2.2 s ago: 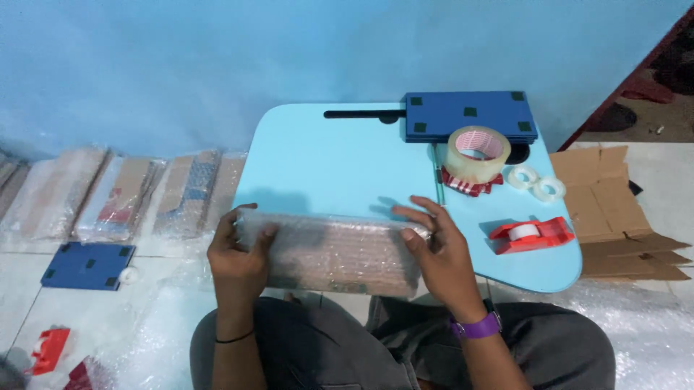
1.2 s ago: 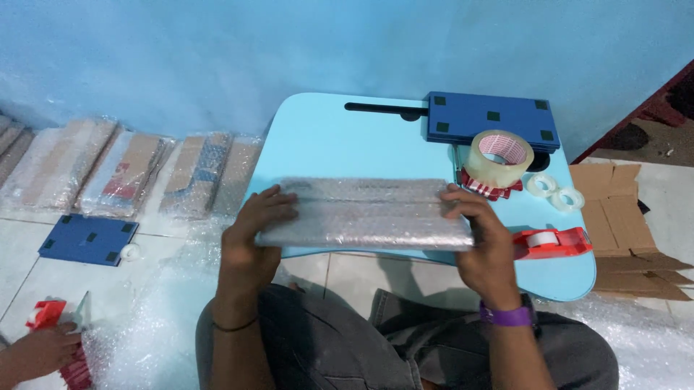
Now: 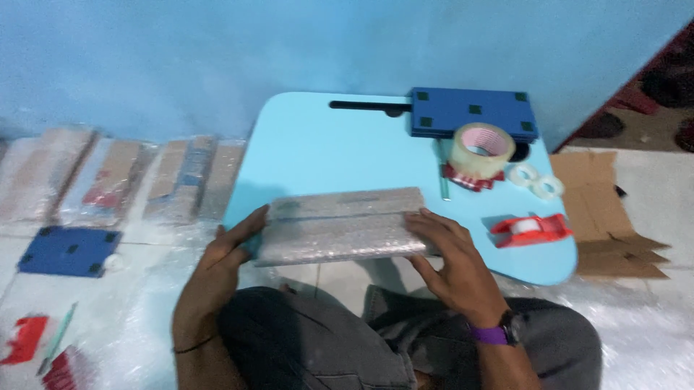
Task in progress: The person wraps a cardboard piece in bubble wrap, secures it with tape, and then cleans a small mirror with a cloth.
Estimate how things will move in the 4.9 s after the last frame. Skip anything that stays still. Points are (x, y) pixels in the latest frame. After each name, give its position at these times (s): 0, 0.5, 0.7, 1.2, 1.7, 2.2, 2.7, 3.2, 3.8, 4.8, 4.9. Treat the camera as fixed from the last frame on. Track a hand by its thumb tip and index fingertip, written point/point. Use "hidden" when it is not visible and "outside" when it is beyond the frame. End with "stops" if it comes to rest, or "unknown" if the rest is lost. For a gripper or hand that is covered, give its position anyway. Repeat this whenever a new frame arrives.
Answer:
bubble-wrapped cardboard package: (343, 225) (338, 222) (341, 219) (354, 224) (351, 199) (352, 186) (341, 205) (339, 214) (352, 210) (346, 222) (348, 225)
left hand: (245, 259)/(269, 211) (246, 281)/(276, 212) (286, 290)/(281, 209) (291, 261)/(280, 225) (294, 194)/(259, 156) (285, 211)/(240, 158) (240, 252)/(263, 213) (242, 239)/(257, 223) (243, 242)/(258, 204) (253, 225)/(234, 209) (252, 226)/(234, 206)
right hand: (406, 259)/(405, 225) (406, 254)/(395, 225) (409, 256)/(401, 223) (421, 264)/(434, 232) (412, 184)/(438, 155) (428, 198)/(446, 155) (449, 221)/(422, 209) (410, 209)/(425, 193) (453, 206)/(431, 195) (421, 228)/(435, 199) (419, 227)/(435, 197)

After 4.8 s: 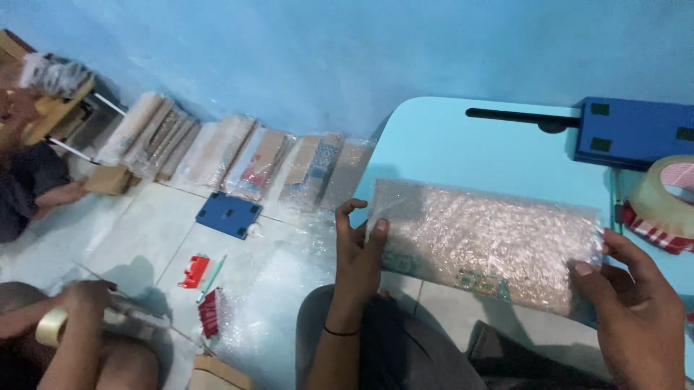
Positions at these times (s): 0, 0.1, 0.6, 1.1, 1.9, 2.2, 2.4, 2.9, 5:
bubble-wrapped cardboard package: (483, 247) (485, 252) (507, 271) (436, 190) (368, 179) (368, 180) (365, 184) (358, 174) (358, 174)
left hand: (382, 226)/(366, 205) (382, 227)/(366, 203) (387, 243)/(394, 211) (324, 219)/(336, 208) (333, 223)/(336, 219) (336, 223)/(334, 218) (340, 233)/(331, 228) (343, 214)/(332, 187) unknown
right hand: (580, 278)/(609, 246) (579, 276)/(611, 244) (615, 271)/(601, 267) (508, 165)/(500, 151) (378, 137)/(384, 134) (383, 140)/(385, 133) (356, 135)/(355, 117) (573, 268)/(571, 233) outside

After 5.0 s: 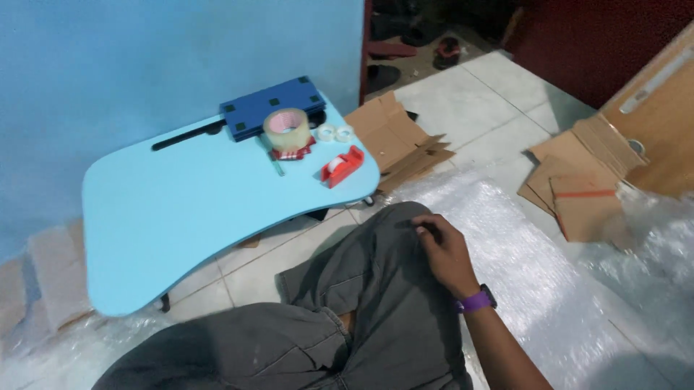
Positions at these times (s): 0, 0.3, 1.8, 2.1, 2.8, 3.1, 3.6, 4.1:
bubble wrap sheet: (520, 271) (520, 271) (513, 267) (510, 267) (498, 267) (498, 269) (497, 270) (508, 268)
right hand: (421, 230)/(413, 222) (508, 268)/(511, 255) (508, 277)/(510, 285) (552, 321)/(569, 324) (549, 324)/(556, 331) (581, 334)/(582, 341) (559, 345)/(559, 349) (629, 349)/(612, 353)

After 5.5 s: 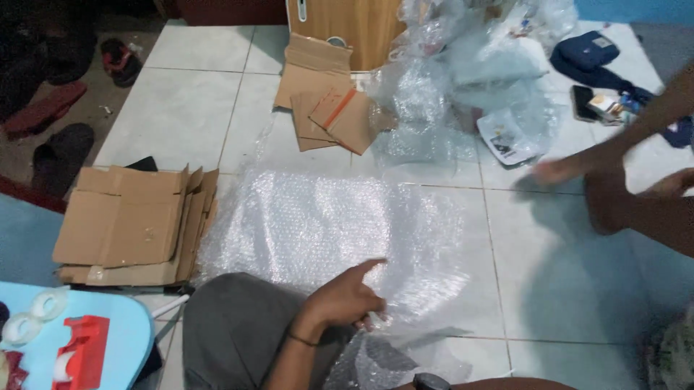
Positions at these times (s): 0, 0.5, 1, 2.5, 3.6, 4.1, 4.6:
bubble wrap sheet: (390, 355) outside outside outside outside stops

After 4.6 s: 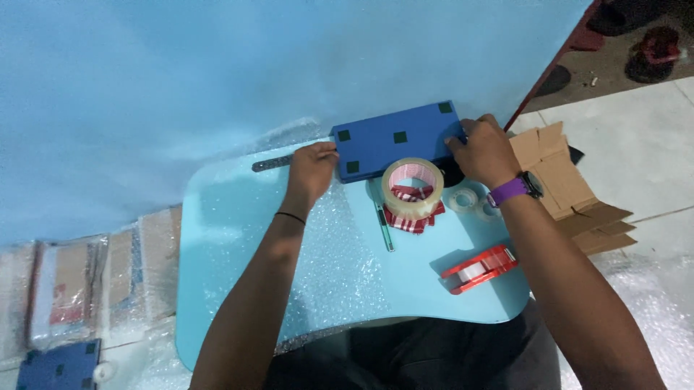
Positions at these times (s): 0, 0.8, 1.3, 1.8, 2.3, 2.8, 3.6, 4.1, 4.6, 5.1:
small blue-backed mirror: (399, 138) (383, 119) (263, 256) (268, 281) (281, 285) stops
large clear packing tape roll: (412, 187) (412, 187) (412, 187) (412, 187) (412, 187) (412, 187) (412, 187) (407, 196) (429, 196) (406, 191)
red and white checked cloth: (412, 220) (412, 220) (412, 220) (412, 220) (412, 220) (412, 220) (412, 220) (412, 220) (402, 243) (333, 338)
left hand: (335, 156)/(336, 147) (289, 158)/(286, 133) (129, 335)/(154, 304) (170, 359)/(174, 326) (212, 355)/(205, 328) (225, 357)/(212, 329) (213, 358)/(193, 339) (311, 319)/(315, 295) (383, 268)/(386, 252) (305, 375)/(297, 355)
right hand: (454, 142)/(465, 127) (457, 135)/(464, 111) (336, 279)/(335, 244) (343, 286)/(333, 257) (347, 294)/(343, 261) (338, 305)/(337, 272) (418, 269)/(409, 245) (426, 223)/(416, 203) (447, 235)/(442, 216) (355, 284)/(358, 246)

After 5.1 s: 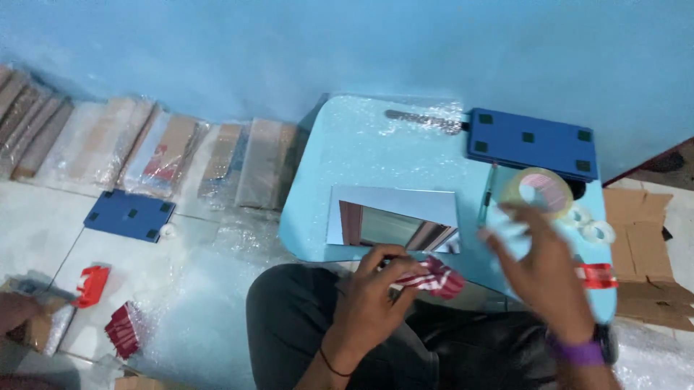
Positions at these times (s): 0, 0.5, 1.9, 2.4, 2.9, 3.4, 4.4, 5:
red and white checked cloth: (432, 277) (338, 226) (337, 221) (339, 227) (338, 223) (337, 226) (440, 231) (375, 197)
left hand: (414, 287)/(419, 267) (319, 238)/(283, 200) (326, 239)/(287, 199) (326, 243)/(291, 199) (335, 230)/(290, 194) (333, 232)/(289, 195) (330, 226)/(287, 191) (330, 224)/(288, 189)
right hand: (484, 239)/(492, 213) (352, 226)/(347, 214) (346, 230)/(341, 210) (347, 234)/(340, 225) (346, 231)/(339, 224) (344, 230)/(340, 226) (445, 231)/(442, 229) (380, 207)/(372, 201)

